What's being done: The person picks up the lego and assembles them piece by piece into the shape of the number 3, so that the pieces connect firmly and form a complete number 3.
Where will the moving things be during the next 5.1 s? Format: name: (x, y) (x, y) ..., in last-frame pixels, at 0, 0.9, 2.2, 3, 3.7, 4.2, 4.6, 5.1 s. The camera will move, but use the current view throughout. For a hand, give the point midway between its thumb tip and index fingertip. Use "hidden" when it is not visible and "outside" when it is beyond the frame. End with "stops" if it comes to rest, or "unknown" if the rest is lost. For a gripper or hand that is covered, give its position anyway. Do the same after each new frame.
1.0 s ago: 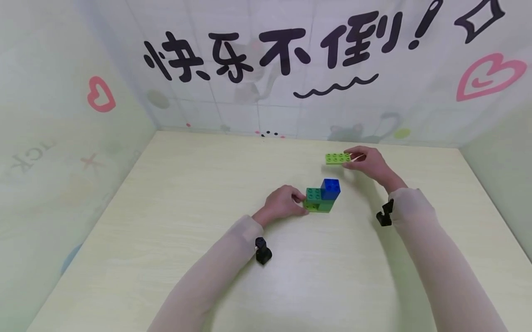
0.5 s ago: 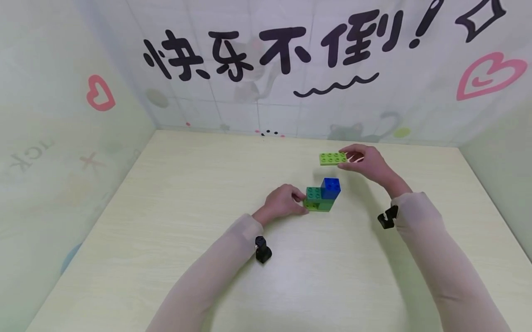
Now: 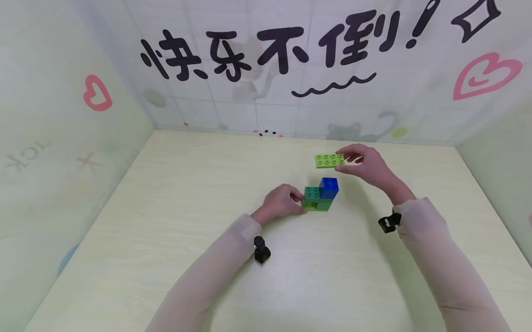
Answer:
lime green flat lego plate: (329, 160) (327, 171) (324, 180) stops
right hand: (329, 161) (326, 172) (324, 181) (323, 183) (322, 184) (322, 185) stops

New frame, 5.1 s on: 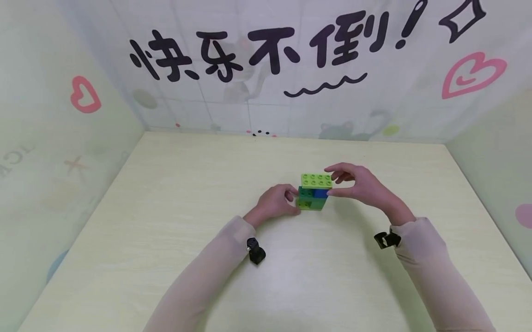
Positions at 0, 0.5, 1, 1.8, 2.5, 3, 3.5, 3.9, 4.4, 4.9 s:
lime green flat lego plate: (317, 181) (316, 180) (316, 180) (316, 181) (316, 178) (316, 173) (314, 167) (312, 162) (310, 160) (307, 162)
green and blue lego stack: (312, 196) (312, 197) (312, 197) (313, 197) (313, 196) (313, 193) (312, 190) (311, 186) stops
left hand: (291, 204) (286, 201) (290, 197) (294, 196) (295, 195) (295, 192) (294, 187) (292, 184) stops
right hand: (318, 182) (326, 192) (322, 199) (319, 200) (319, 198) (318, 195) (317, 191) (316, 187) (313, 184) (312, 184)

